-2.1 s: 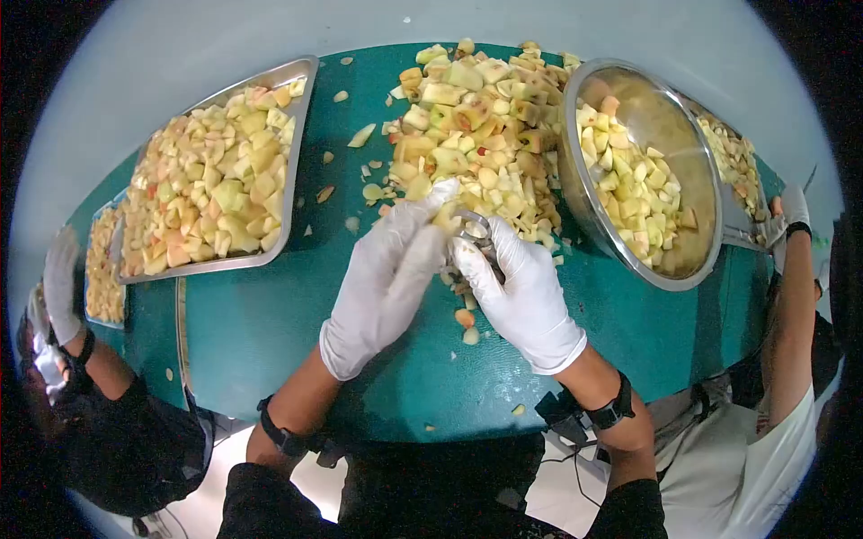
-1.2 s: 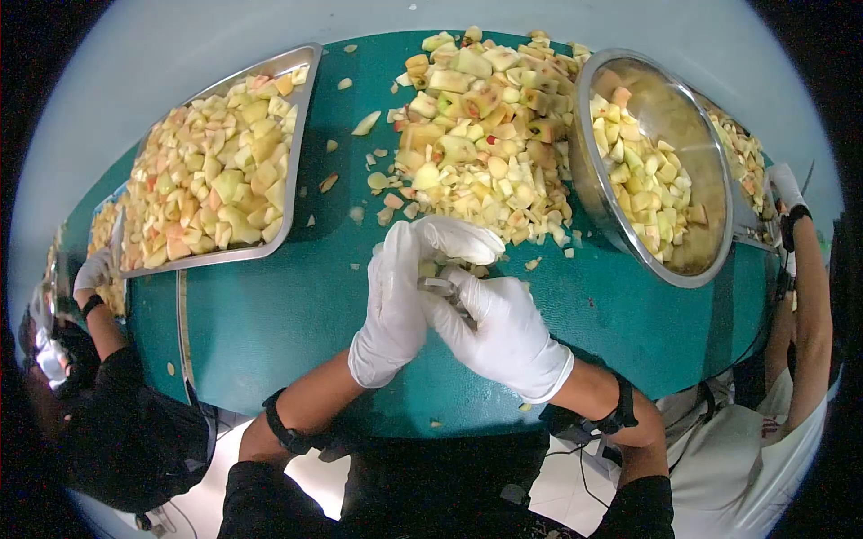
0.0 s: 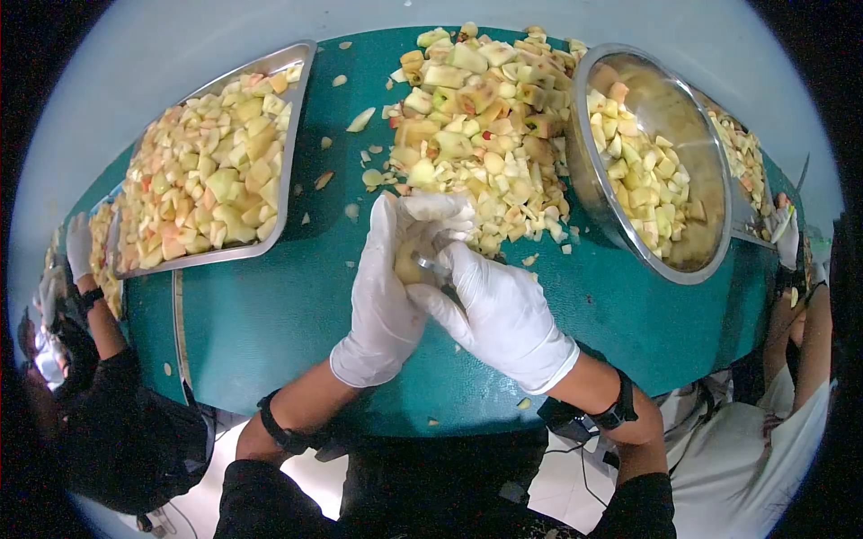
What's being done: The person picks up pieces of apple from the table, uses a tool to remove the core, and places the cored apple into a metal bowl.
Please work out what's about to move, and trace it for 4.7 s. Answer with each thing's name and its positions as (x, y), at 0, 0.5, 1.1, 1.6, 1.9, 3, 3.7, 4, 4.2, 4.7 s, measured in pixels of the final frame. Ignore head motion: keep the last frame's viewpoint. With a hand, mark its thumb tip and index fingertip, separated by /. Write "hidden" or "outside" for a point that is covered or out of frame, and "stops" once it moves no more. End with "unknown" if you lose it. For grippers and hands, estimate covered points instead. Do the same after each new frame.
metal ring corer tool: (438, 271) (430, 279) (431, 283) (438, 280) (478, 255) (519, 217) (529, 233) (528, 233) (524, 233) (529, 239)
pale yellow apple wedge: (410, 264) (417, 263) (414, 260) (411, 258) (401, 253) (385, 246) stops
left hand: (372, 204)/(444, 201) (377, 222)/(437, 218) (395, 215)/(440, 225) (393, 202)/(431, 212) (355, 197)/(423, 176) (346, 189)/(414, 160) (346, 193)/(397, 168) (350, 195)/(398, 172) stops
right hand: (418, 295)/(443, 254) (417, 299)/(441, 279) (427, 299)/(431, 266) (414, 296)/(430, 281) (436, 264)/(449, 240) (480, 210)/(480, 204) (511, 195)/(509, 198) (510, 192)/(502, 191) (500, 192)/(489, 181) (510, 190)/(500, 198)

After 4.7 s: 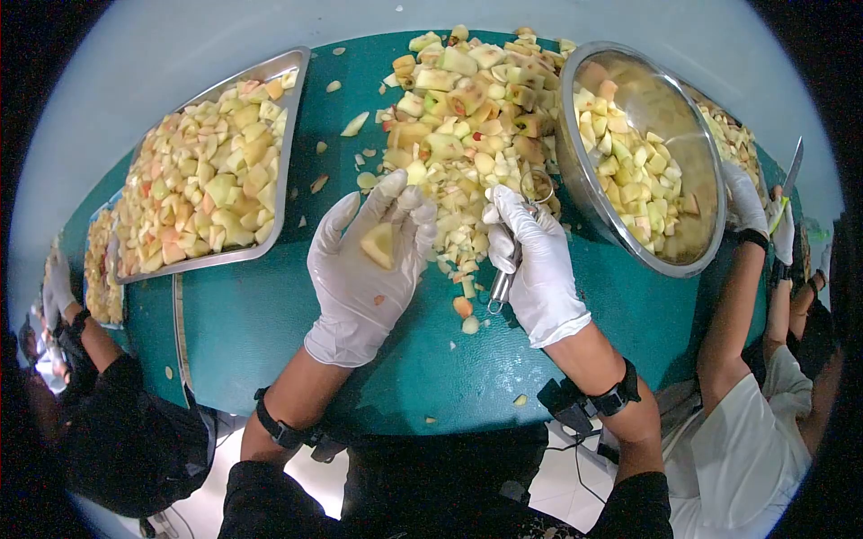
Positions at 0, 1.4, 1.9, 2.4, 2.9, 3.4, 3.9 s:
metal ring corer tool: (520, 236) (512, 230) (508, 230) (505, 239) (508, 232) (495, 188) (469, 220)
pale yellow apple wedge: (379, 244) (258, 158) hidden hidden hidden hidden hidden
yellow-orange apple piece: hidden hidden hidden hidden hidden (436, 195) (426, 224)
left hand: (344, 197)/(396, 174) (288, 141)/(288, 124) (469, 67)/(473, 41) (586, 128)/(592, 114) (631, 105)/(639, 89) (431, 211)/(440, 176) (425, 238)/(419, 185)
right hand: (501, 189)/(492, 197) (483, 208)/(485, 202) (477, 211)/(480, 204) (479, 210)/(479, 208) (479, 207)/(479, 210) (486, 199)/(469, 199) (453, 235)/(468, 204)

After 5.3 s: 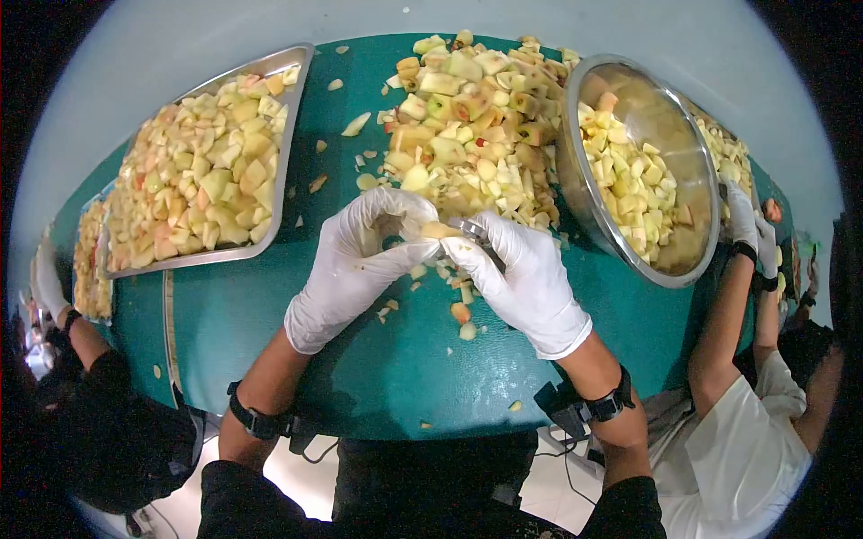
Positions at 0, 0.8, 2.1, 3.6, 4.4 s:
left hand: (434, 249)/(426, 211) (429, 250)/(436, 227) (434, 254)/(431, 221) (686, 239)/(692, 224) (695, 227)/(704, 222)
right hand: (448, 252)/(474, 244) (447, 261)/(452, 269) (448, 252)/(474, 247) (458, 238)/(467, 191) (458, 251)/(464, 226)

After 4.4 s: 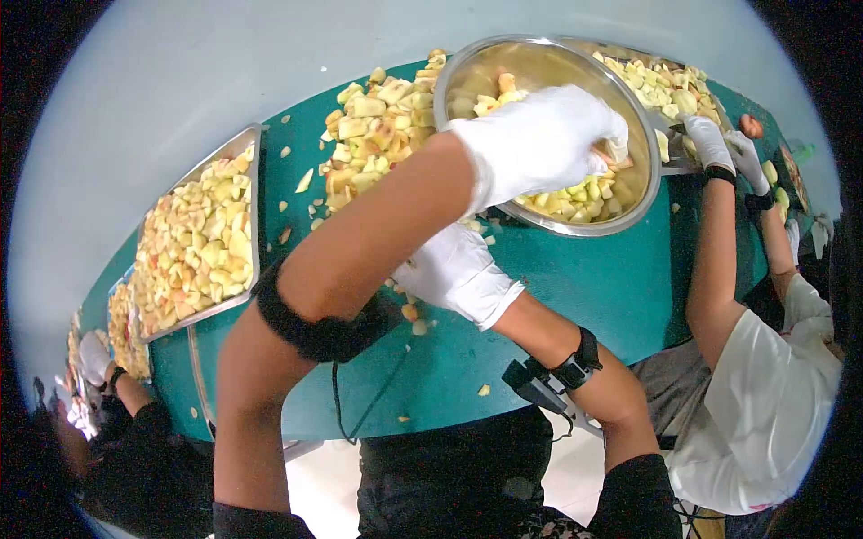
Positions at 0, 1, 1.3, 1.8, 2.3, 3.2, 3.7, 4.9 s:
metal ring corer tool: hidden (397, 241) (393, 253) (391, 276) (400, 262) (385, 236) (386, 237) (391, 245)
pinkish apple piece: (605, 158) (353, 243) (354, 257) (357, 275) (356, 263) (351, 244) stops
left hand: (599, 163)/(612, 154) (341, 245)/(357, 223) (337, 262)/(358, 239) (345, 284)/(364, 257) (341, 265)/(354, 241) (341, 250)/(348, 226) (341, 253)/(353, 232) (344, 258)/(357, 239)
right hand: (386, 261)/(391, 239) (361, 265)/(388, 245) (365, 279)/(386, 251) (366, 290)/(380, 272) (367, 278)/(382, 268) (355, 261)/(383, 232) (353, 265)/(382, 234) (368, 272)/(402, 249)

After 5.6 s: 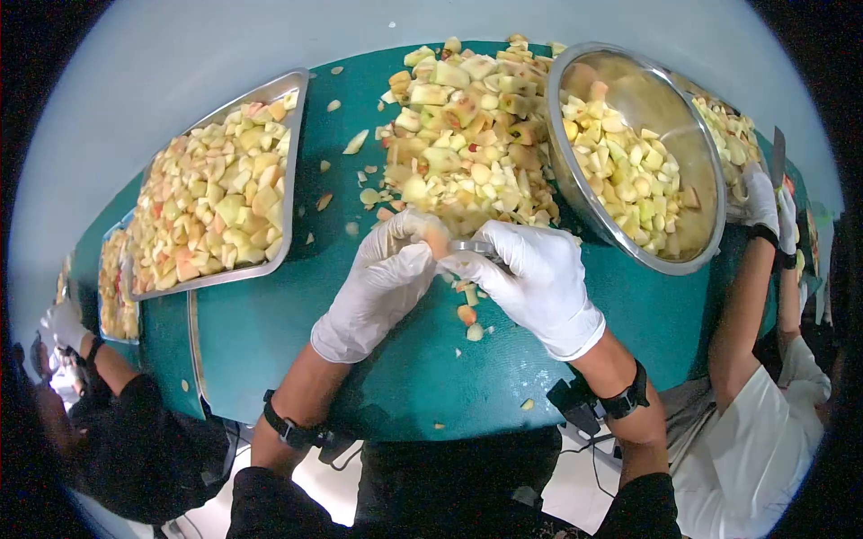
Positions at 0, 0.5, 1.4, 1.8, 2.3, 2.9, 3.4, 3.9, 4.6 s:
metal ring corer tool: (479, 249) (480, 242) (485, 239) (491, 222) (520, 204) (523, 197) (521, 197) (506, 207) (468, 203)
pinkish apple piece: (437, 241) (436, 235) (429, 225) (463, 244) (502, 267) (484, 281) (466, 294) hidden hidden
left hand: (421, 250)/(434, 230) (426, 249)/(430, 216) (422, 236)/(428, 206) (406, 215)/(414, 199) (440, 242)/(446, 224) (500, 280)/(507, 266) (455, 305)/(468, 285) (381, 143)/(392, 105) (643, 213)/(644, 208)
right hand: (449, 266)/(489, 258) (454, 259)/(488, 250) (456, 248)/(483, 246) (464, 226)/(489, 234) (496, 198)/(497, 201) (507, 190)/(512, 195) (502, 193)/(508, 194) (489, 205)/(500, 216) (476, 261)/(480, 208)

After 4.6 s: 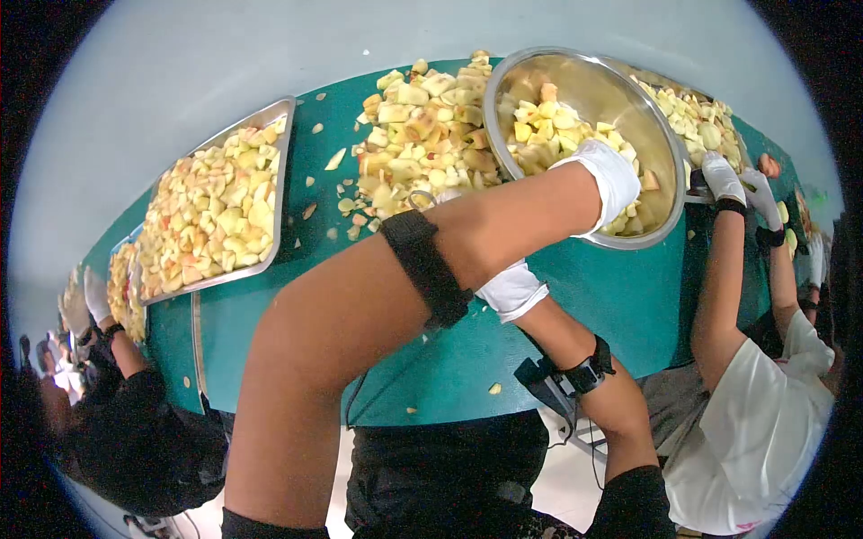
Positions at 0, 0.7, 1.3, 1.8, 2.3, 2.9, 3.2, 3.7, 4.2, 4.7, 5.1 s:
metal ring corer tool: (425, 202) (437, 209) (447, 215) (434, 212) (430, 218) (429, 222) (429, 221) (429, 219) (427, 225) (433, 233) (440, 222)
yellow-green apple piece: hidden (628, 162) (408, 214) (408, 219) (404, 223) (412, 228) (411, 229) (403, 227) (402, 236) (401, 238) (393, 230)
left hand: (598, 199)/(600, 195) (623, 189)/(617, 147) (405, 232)/(406, 207) (384, 220)/(408, 206) (381, 221)/(402, 207) (394, 227)/(410, 222) (394, 226)/(410, 221) (387, 227)/(403, 216) (382, 235)/(405, 229) (376, 233)/(408, 227) (377, 228)/(397, 217)
right hand: (434, 252)/(438, 207) (426, 228)/(436, 195) (424, 217)/(441, 215) (406, 232)/(419, 214) (398, 243)/(425, 217) (396, 249)/(424, 223) (397, 250)/(425, 219) (398, 247)/(424, 220) (392, 259)/(419, 229) (397, 257)/(429, 240) (404, 233)/(430, 231)

